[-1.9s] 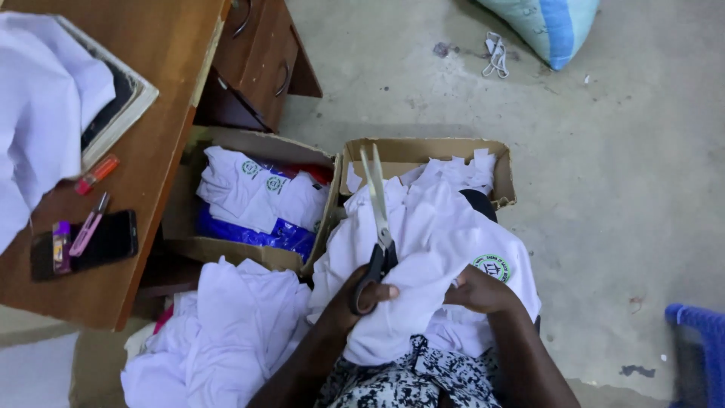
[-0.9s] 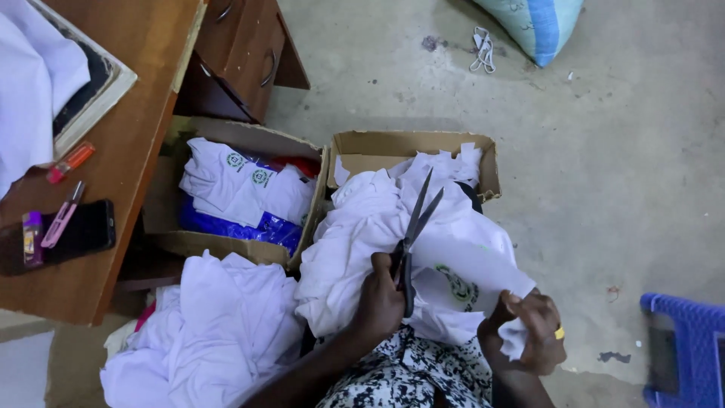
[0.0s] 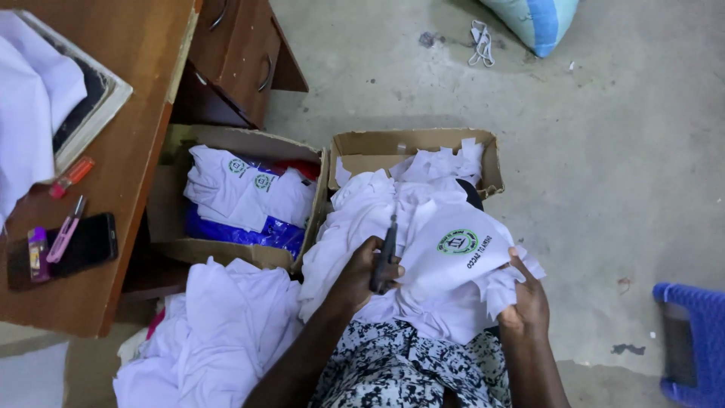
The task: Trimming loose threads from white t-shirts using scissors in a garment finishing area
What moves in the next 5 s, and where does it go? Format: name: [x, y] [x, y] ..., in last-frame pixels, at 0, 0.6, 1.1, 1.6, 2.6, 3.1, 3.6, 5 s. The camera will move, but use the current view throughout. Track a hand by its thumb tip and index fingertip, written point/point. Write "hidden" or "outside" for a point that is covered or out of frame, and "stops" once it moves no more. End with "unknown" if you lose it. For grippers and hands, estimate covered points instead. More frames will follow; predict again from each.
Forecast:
black-handled scissors: [392, 230] [326, 225] [385, 229] [402, 238] [364, 181] [402, 265] [366, 337] [379, 300]
white t-shirt with green logo: [402, 244] [387, 231] [388, 239] [371, 228] [385, 242] [387, 232] [364, 239] [343, 243]
white embroidery backing sheet: [467, 252] [439, 244] [444, 247] [430, 249] [434, 260] [486, 221] [434, 225] [419, 244]
left hand: [400, 269]/[390, 254] [367, 261]/[349, 243] [385, 260]/[370, 238] [390, 261]/[373, 242] [383, 213]/[359, 202] [396, 306]/[396, 292] [346, 360]/[340, 364] [365, 342]/[351, 323]
right hand: [516, 258]/[497, 256] [457, 288]/[458, 282] [446, 295]/[455, 276] [456, 270]/[440, 247] [464, 275]/[455, 263] [493, 259]/[492, 247] [443, 241]/[433, 233] [408, 283]/[410, 267]

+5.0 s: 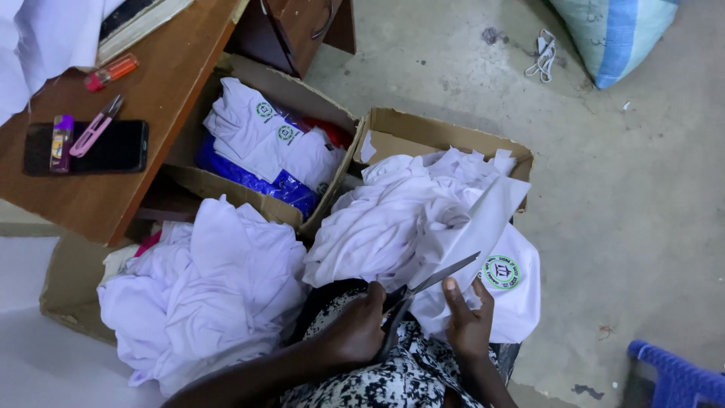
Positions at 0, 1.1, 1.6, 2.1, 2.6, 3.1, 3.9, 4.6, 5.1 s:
black-handled scissors: [411, 292] [428, 282] [428, 270] [390, 281] [399, 306] [415, 310] [418, 313] [407, 299] [412, 298]
white t-shirt with green logo: [391, 227] [393, 229] [391, 226] [416, 220] [409, 233] [396, 231] [400, 233] [404, 226] [428, 227]
white embroidery backing sheet: [470, 249] [472, 264] [463, 264] [463, 275] [538, 277] [512, 282] [488, 295] [457, 316] [510, 295]
left hand: [388, 329]/[378, 307] [413, 325]/[397, 302] [409, 320]/[394, 294] [348, 285]/[351, 267] [366, 334]/[364, 306] [377, 341]/[376, 316] [378, 348]/[381, 320] [360, 319]/[366, 290] [361, 316]/[371, 295]
right hand: [452, 284]/[451, 269] [433, 303]/[431, 306] [438, 295]/[436, 290] [525, 265]/[487, 253] [524, 293]/[540, 268] [489, 309]/[493, 288] [466, 328]/[470, 309] [486, 307]/[448, 304] [513, 296]/[495, 289]

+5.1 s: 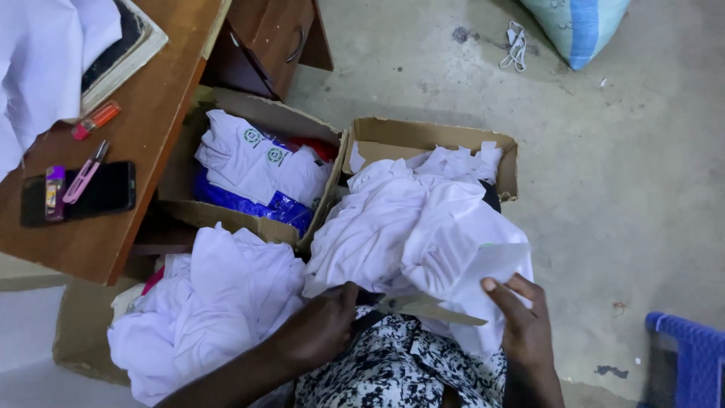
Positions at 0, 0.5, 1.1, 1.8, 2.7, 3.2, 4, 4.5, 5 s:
black-handled scissors: [394, 304] [408, 316] [415, 318] [408, 302] [398, 313] [398, 318] [461, 227] [175, 301] [156, 262]
white t-shirt with green logo: [402, 232] [386, 239] [387, 241] [389, 234] [385, 236] [383, 238] [376, 221] [297, 260] [237, 301]
white embroidery backing sheet: [487, 289] [497, 282] [488, 299] [468, 301] [437, 329] [431, 335] [473, 321] [467, 313] [476, 250]
left hand: [346, 327]/[354, 305] [370, 355]/[367, 328] [375, 353]/[369, 326] [366, 335]/[363, 315] [352, 350]/[349, 324] [346, 344]/[350, 321] [436, 245]/[432, 219] [193, 336]/[161, 307] [185, 263]/[214, 261]
right hand: [490, 289]/[474, 285] [495, 309]/[484, 299] [477, 334]/[477, 327] [471, 371]/[466, 351] [450, 320]/[446, 299] [444, 334]/[442, 322] [497, 304]/[495, 312] [502, 297]/[498, 288] [512, 230]/[505, 223]

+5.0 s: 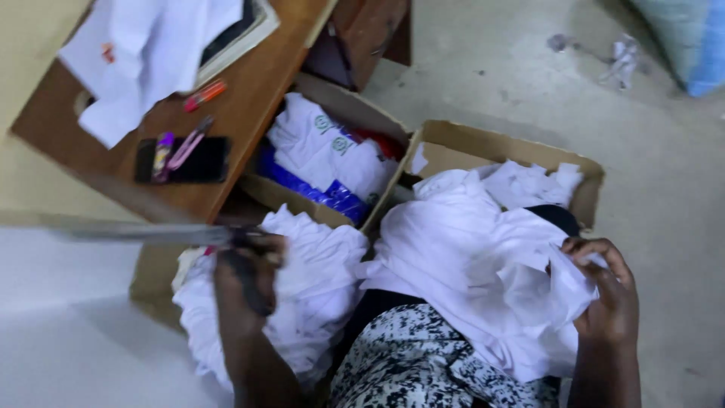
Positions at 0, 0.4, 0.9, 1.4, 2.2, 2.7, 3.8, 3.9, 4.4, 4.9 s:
black-handled scissors: [221, 236] [496, 210] [488, 235] [468, 198] [466, 255] [486, 260] [457, 209] [450, 214] [457, 228] [482, 276]
white t-shirt with green logo: [464, 266] [464, 266] [464, 266] [464, 266] [546, 300] [521, 312] [487, 275] [479, 272] [496, 263] [475, 260]
white embroidery backing sheet: [549, 289] [579, 192] [508, 184] [480, 174] [480, 174] [480, 174] hidden hidden hidden hidden
white embroidery backing sheet: hidden hidden hidden hidden hidden hidden [536, 279] [529, 271] [524, 292] [514, 314]
left hand: [247, 242]/[273, 243] [510, 248]/[510, 247] [493, 284]/[496, 280] [485, 233]/[485, 229] [488, 309]/[484, 277] [482, 323]/[503, 304] [462, 239]/[448, 229] [454, 258]/[448, 244] [467, 274]/[463, 258] [487, 327]/[482, 301]
right hand: [586, 269]/[578, 259] [592, 178]/[591, 188] [529, 155]/[505, 177] [580, 250]/[559, 251] [480, 343]/[476, 316] [493, 295]/[495, 299] [596, 313]/[590, 303] [567, 316]/[568, 312] [517, 347]/[589, 339] [529, 294]/[516, 295]

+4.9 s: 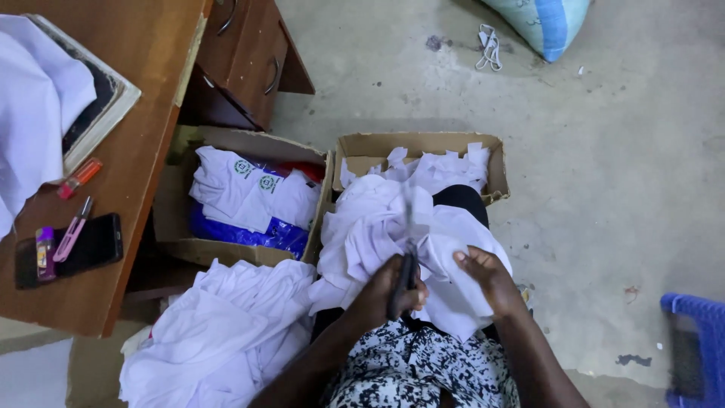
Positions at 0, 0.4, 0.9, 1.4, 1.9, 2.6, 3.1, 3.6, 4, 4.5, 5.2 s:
black-handled scissors: [409, 252] [404, 205] [398, 190] [381, 204] [365, 346] [392, 311] [399, 307] [401, 298] [402, 281] [377, 306] [395, 315]
white t-shirt with green logo: [385, 238] [387, 233] [382, 232] [395, 233] [376, 230] [378, 226] [370, 229] [374, 234] [372, 231] [390, 233] [397, 239]
white embroidery backing sheet: [455, 278] [447, 267] [441, 259] [452, 250] [434, 229] [442, 243] [436, 254] [440, 266] [436, 270] [448, 301] [488, 262]
left hand: [425, 298]/[417, 275] [426, 241]/[407, 222] [409, 234]/[393, 207] [392, 237]/[375, 222] [342, 372]/[336, 379] [379, 354]/[364, 342] [391, 353]/[375, 341] [394, 344]/[387, 317] [395, 335]/[383, 319] [340, 314]/[337, 296] [364, 349]/[358, 328]
right hand: [461, 255]/[453, 259] [442, 316]/[457, 273] [459, 285]/[448, 280] [459, 275]/[451, 262] [440, 247]/[430, 244] [433, 276]/[427, 268] [429, 291]/[422, 286] [422, 307]/[419, 313] [419, 303]/[414, 304] [460, 262]/[423, 267] [476, 281]/[476, 263]

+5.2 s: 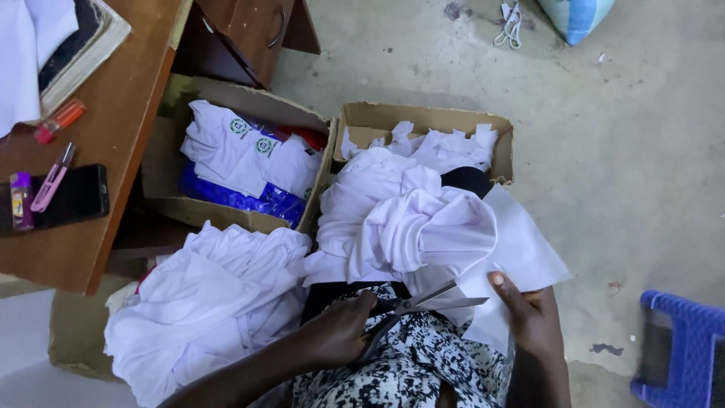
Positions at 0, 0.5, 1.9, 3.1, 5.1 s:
black-handled scissors: [408, 305] [414, 304] [418, 299] [391, 315] [387, 308]
white embroidery backing sheet: [512, 261] [509, 271] [466, 284] [517, 265] hidden
left hand: [374, 336]/[369, 315] [382, 339]/[376, 320] [389, 338]/[382, 317] [360, 348]/[354, 328] [355, 343]/[352, 329]
right hand: [498, 280]/[497, 261] [484, 285]/[488, 281] [436, 310]/[439, 302] [507, 312]/[519, 280] unknown

